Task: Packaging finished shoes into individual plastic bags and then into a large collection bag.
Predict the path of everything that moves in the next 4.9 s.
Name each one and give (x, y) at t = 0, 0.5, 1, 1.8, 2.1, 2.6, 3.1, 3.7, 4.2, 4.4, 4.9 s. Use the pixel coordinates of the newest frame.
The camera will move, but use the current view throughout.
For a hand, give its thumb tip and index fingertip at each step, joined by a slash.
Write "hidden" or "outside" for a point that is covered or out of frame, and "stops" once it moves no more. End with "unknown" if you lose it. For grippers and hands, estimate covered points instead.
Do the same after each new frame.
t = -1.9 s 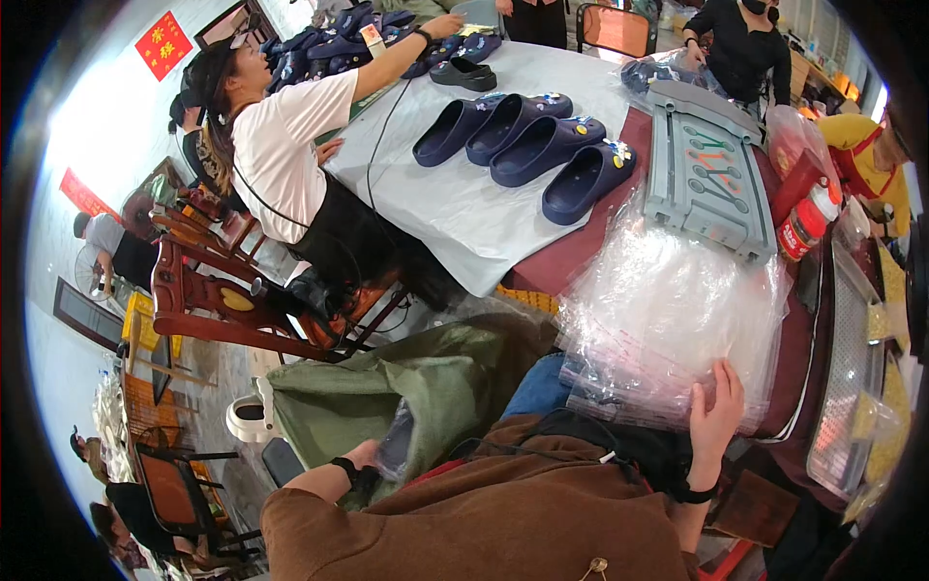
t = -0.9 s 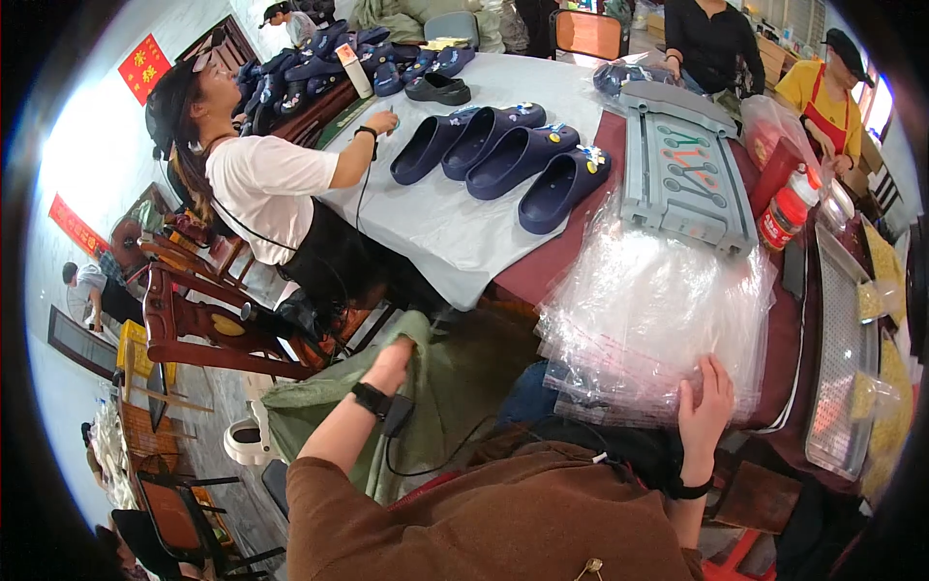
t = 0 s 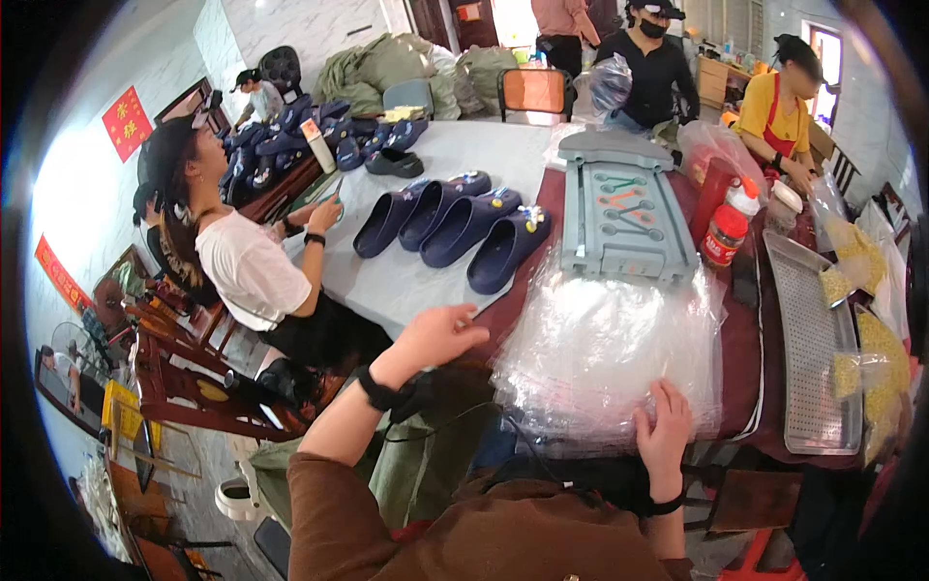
navy clog with white cartoon charms: (507, 248) (507, 248) (522, 245) (648, 323) (612, 302) (639, 307) (597, 301) (592, 305) (601, 331) (605, 331) (613, 329)
navy clog with blue lettering charm: (467, 227) (473, 226) (466, 225) (590, 281) (555, 268) (581, 260) (656, 339) (681, 330) (657, 344) (658, 342) (664, 337)
left hand: (484, 334)/(471, 312) (490, 255)/(466, 232) (492, 259)/(475, 247) (618, 323)/(598, 316) (579, 308)/(563, 296) (598, 310)/(577, 304) (593, 321)/(603, 302) (593, 344)/(603, 332) (596, 364)/(597, 347) (594, 367)/(594, 356) (604, 377)/(590, 359)
right hand: (642, 413)/(657, 387) (637, 416)/(654, 391) (637, 416)/(654, 390) (633, 406)/(662, 372) (621, 411)/(647, 380) (630, 401)/(653, 363) (644, 389)/(636, 365) (663, 383)/(718, 353) (631, 384)/(671, 352) (608, 397)/(675, 351) (603, 405)/(676, 352)

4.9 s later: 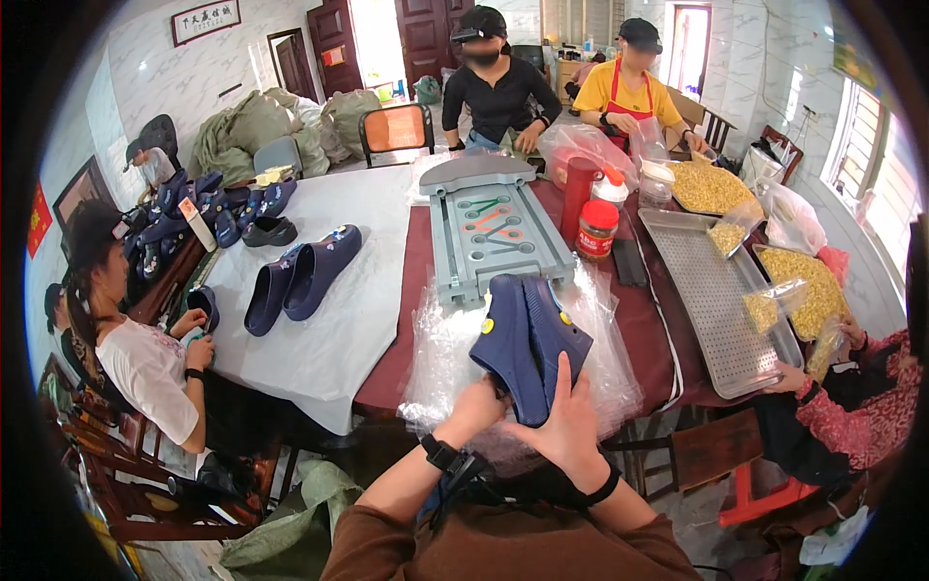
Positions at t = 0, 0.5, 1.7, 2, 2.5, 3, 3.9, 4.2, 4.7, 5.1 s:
navy clog with white cartoon charms: (508, 346) (541, 360) (559, 350) (559, 349) (557, 349) (520, 328) (496, 346) stops
navy clog with blue lettering charm: (557, 341) (579, 330) (596, 322) (597, 322) (597, 321) (553, 307) (551, 324) stops
left hand: (514, 393)/(496, 380) (506, 409)/(498, 386) (479, 444)/(487, 402) (471, 450)/(483, 403) (468, 449)/(481, 403) (423, 463)/(422, 460) (460, 507)/(465, 499) (457, 506)/(461, 496) (459, 539)/(460, 527) (457, 547)/(461, 541)
right hand: (518, 420)/(572, 352) (576, 405)/(614, 347) (615, 413)/(647, 350) (615, 412)/(648, 349) (614, 406)/(651, 347) (557, 367)/(588, 302) (556, 491)/(558, 480) (564, 492)/(565, 484) (617, 545)/(612, 524) (627, 558)/(619, 543)

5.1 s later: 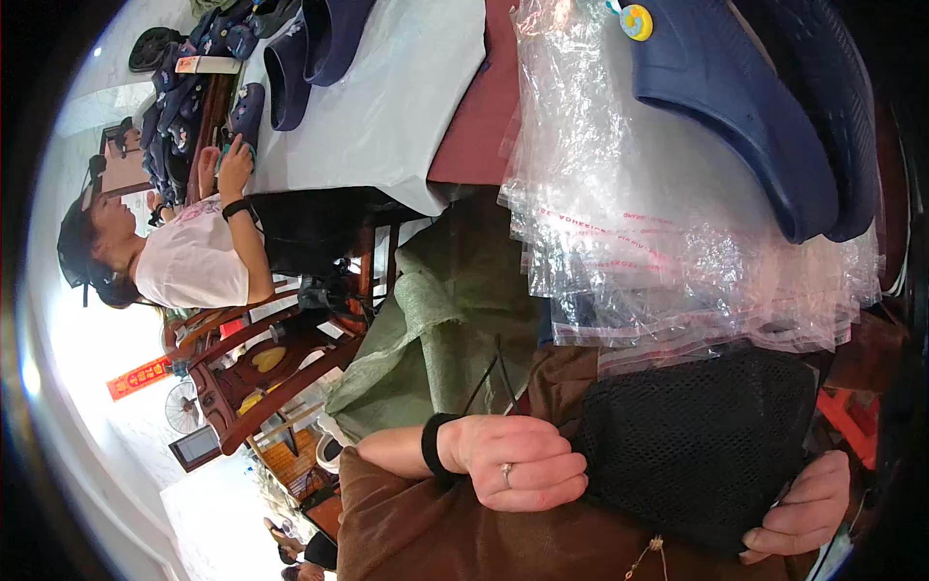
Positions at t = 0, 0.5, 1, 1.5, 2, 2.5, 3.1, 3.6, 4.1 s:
navy clog with white cartoon charms: (733, 105) (733, 105) (733, 105) (733, 105) (733, 105) (733, 105) (733, 105) (745, 57) (761, 102)
navy clog with blue lettering charm: (830, 105) (830, 105) (830, 105) (830, 105) (830, 105) (830, 105) (830, 105) (819, 38) (839, 100)
left hand: (571, 469)/(575, 478) (569, 465)/(575, 473) (565, 464)/(576, 471) (566, 463)/(577, 469) (575, 424)/(582, 417) (575, 335)/(582, 324) (578, 351)/(571, 328) (713, 149)/(634, 47) (737, 189)/(708, 87)
right hand: (740, 547)/(747, 535) (739, 534)/(749, 522) (734, 540)/(745, 532) (734, 539)/(745, 527) (739, 475)/(752, 467) (721, 345)/(734, 343) (788, 341)/(799, 328) (788, 136)/(810, 83) (755, 201)/(833, 140)

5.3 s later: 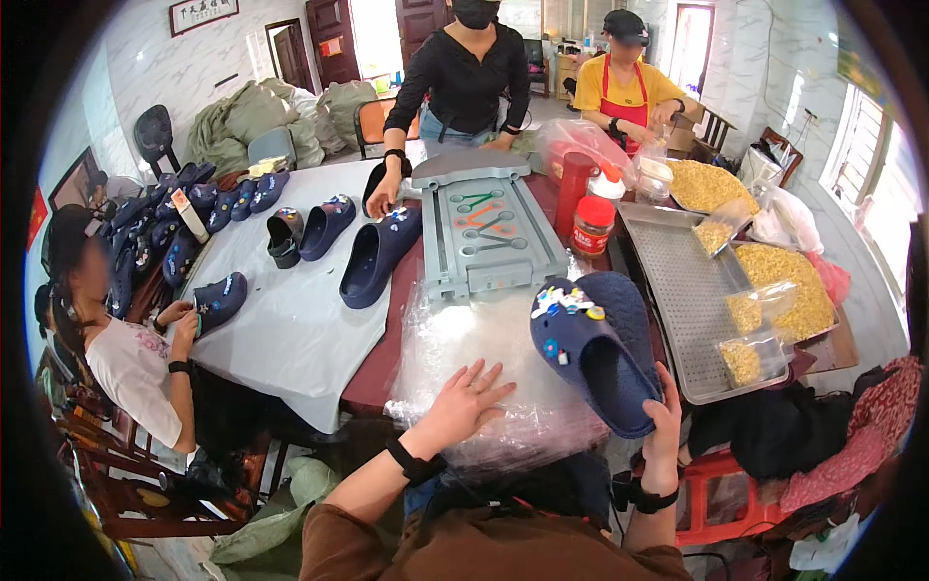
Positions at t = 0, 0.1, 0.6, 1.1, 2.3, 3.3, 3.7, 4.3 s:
navy clog with white cartoon charms: (592, 357) (599, 355) (596, 357) (599, 355) (600, 358) (621, 348) (649, 339) (572, 448)
navy clog with blue lettering charm: (624, 312) (630, 312) (629, 313) (628, 316) (637, 317) (649, 305) (618, 322) (551, 355)
clear plastic bag: (493, 370) (493, 370) (493, 370) (493, 370) (493, 374) (502, 385) (491, 316) (486, 309)
left hand: (500, 417)/(513, 384) (500, 411)/(511, 384) (492, 408)/(503, 383) (513, 439)/(515, 382) (516, 432)/(531, 363) (487, 399)/(516, 377) (496, 346)/(521, 321) (495, 335)/(507, 321)
right hand: (647, 405)/(657, 362) (654, 406)/(660, 365) (658, 405)/(658, 369) (662, 405)/(666, 368) (654, 408)/(660, 372) (670, 399)/(662, 373) (689, 409)/(675, 381) (681, 448)/(641, 394)

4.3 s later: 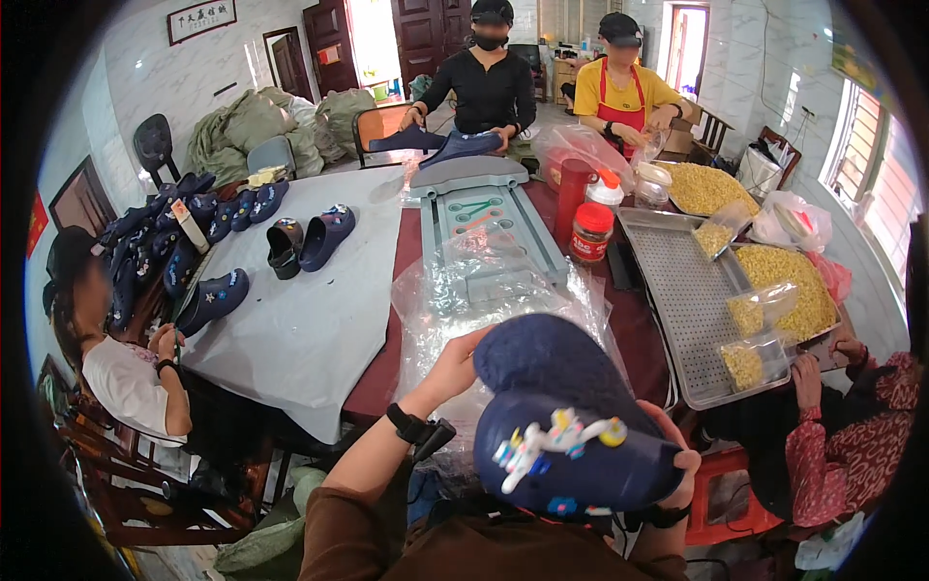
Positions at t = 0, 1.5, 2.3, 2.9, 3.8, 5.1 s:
navy clog with white cartoon charms: (573, 458) (560, 428) (568, 408) (555, 416) (507, 405) (509, 409)
navy clog with blue lettering charm: (552, 366) (579, 364) (595, 348) (583, 344) (524, 355) (524, 354)
clear plastic bag: (486, 320) (466, 315) (461, 327) (453, 333) (424, 334) (409, 332)
left hand: (496, 346)/(507, 331) (494, 346)/(491, 338) (467, 356)/(485, 330) (491, 338)/(495, 309) (492, 353)/(484, 313) (489, 359)/(484, 322)
right hand: (683, 455)/(643, 401) (628, 454)/(638, 390) (647, 436)/(648, 385) (598, 458)/(631, 395) (546, 454)/(539, 388) (593, 286)/(623, 287)

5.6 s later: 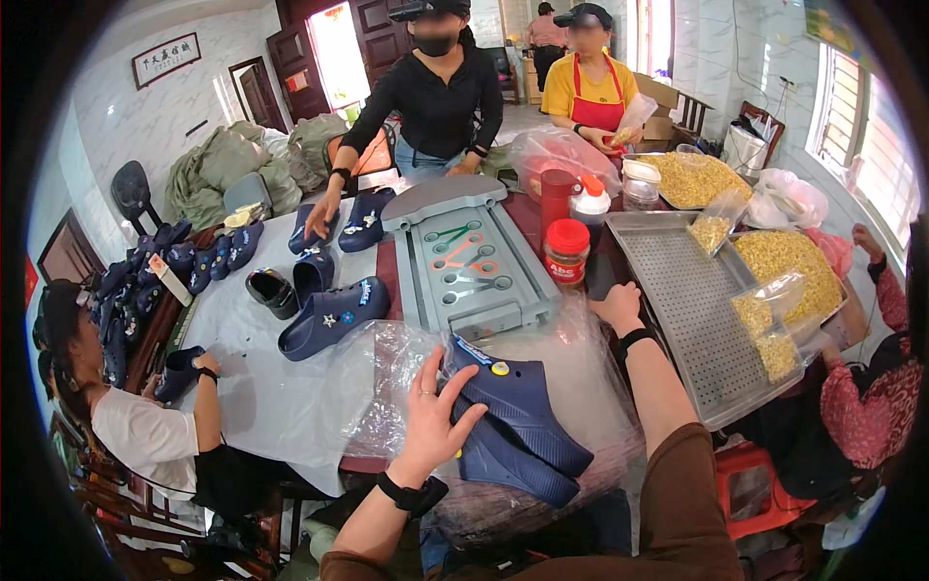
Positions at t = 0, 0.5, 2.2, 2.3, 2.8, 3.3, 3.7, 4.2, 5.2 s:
navy clog with white cartoon charms: (508, 462) (508, 460) (552, 467) (550, 472) (568, 464) (544, 450) (542, 440) (509, 413) (456, 411)
navy clog with blue lettering charm: (518, 399) (515, 398) (508, 383) (505, 388) (520, 376) (521, 375) (543, 365) (543, 387) (510, 399)
clear plastic bag: (395, 385) (382, 387) (438, 389) (436, 391) (467, 368) (475, 391) (483, 393) (474, 374) (474, 385)
left hand: (482, 408)/(472, 370) (480, 404)/(469, 367) (425, 400)/(440, 337) (431, 413)/(451, 342) (499, 456)/(576, 418) (547, 495)/(622, 470) (537, 490)/(573, 456) (532, 504)/(517, 448) (487, 492)/(431, 434)
right hand: (586, 305)/(616, 295) (551, 422)/(554, 355) (609, 523)/(602, 422) (608, 522)/(609, 423) (592, 514)/(619, 426) (575, 504)/(606, 425) (567, 489)/(601, 413) (523, 468)/(572, 396) (565, 427)/(561, 412)

